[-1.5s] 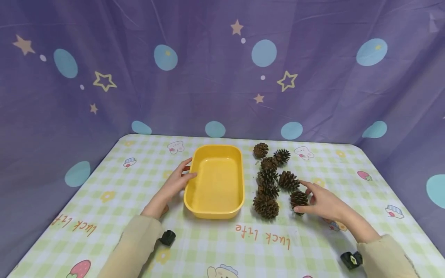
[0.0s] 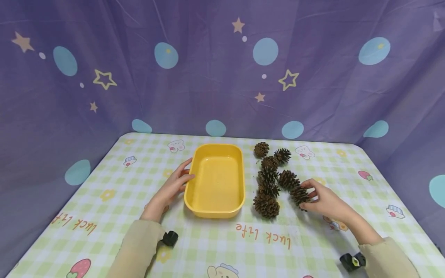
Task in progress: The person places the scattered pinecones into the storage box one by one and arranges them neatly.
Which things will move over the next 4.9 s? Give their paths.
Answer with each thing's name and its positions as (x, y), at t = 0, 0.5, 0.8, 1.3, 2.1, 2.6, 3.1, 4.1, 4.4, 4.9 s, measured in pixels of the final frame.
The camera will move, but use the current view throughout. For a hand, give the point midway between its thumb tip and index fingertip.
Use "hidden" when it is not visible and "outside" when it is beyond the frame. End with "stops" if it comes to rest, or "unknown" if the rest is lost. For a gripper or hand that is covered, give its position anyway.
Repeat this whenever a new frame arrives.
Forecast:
brown pinecone: (300, 195) (297, 187) (292, 183) (283, 177) (271, 172) (260, 166) (250, 161) (232, 155) (226, 154) (220, 157)
right hand: (294, 195) (291, 186) (285, 181) (278, 175) (266, 172) (254, 165) (246, 159) (225, 154) (219, 153) (213, 156)

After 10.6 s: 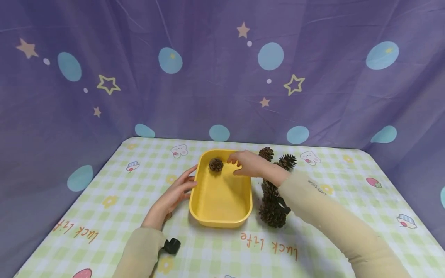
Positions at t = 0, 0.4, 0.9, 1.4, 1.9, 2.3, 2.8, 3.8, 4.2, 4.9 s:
brown pinecone: (298, 186) (298, 186) (298, 186) (298, 186) (298, 186) (296, 183) (298, 180) (299, 170) (294, 166) (277, 160)
right hand: (225, 169) (238, 171) (255, 172) (270, 175) (282, 179) (286, 180) (289, 180) (291, 170) (286, 165) (267, 159)

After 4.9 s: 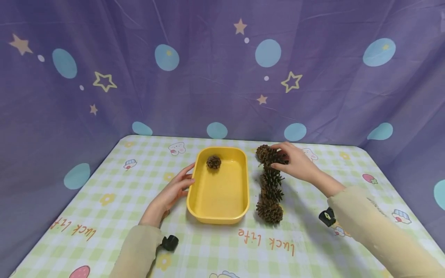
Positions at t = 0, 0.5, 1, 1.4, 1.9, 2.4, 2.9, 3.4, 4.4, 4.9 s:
brown pinecone: (274, 158) (258, 156) (245, 155) (236, 157) (234, 161) (233, 161) (231, 163) stops
right hand: (265, 156) (251, 155) (238, 153) (229, 156) (226, 160) (226, 160) (225, 163) (224, 162) (229, 159) (243, 158)

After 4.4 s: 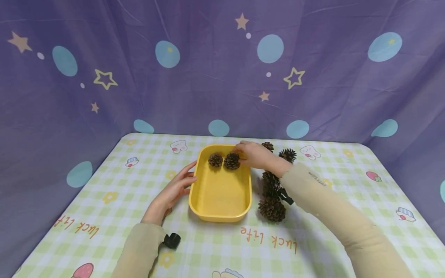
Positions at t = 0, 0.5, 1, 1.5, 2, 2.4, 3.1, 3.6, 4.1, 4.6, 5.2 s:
right hand: (231, 157) (245, 155) (262, 155) (274, 158) (276, 160) (277, 159) (284, 154) (281, 155) (284, 155) (284, 152) (278, 148)

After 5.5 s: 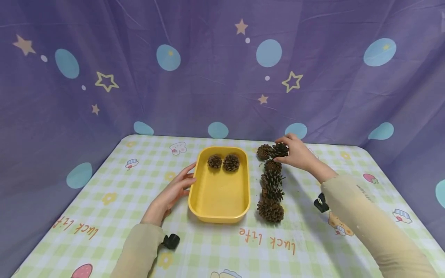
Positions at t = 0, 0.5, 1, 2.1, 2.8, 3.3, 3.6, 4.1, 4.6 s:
dark spiky pinecone: (280, 150) (271, 150) (258, 155) (229, 164) (216, 172) (211, 175) stops
right hand: (269, 151) (260, 152) (246, 156) (220, 166) (208, 173) (203, 177) (202, 179) (202, 180) (201, 175)

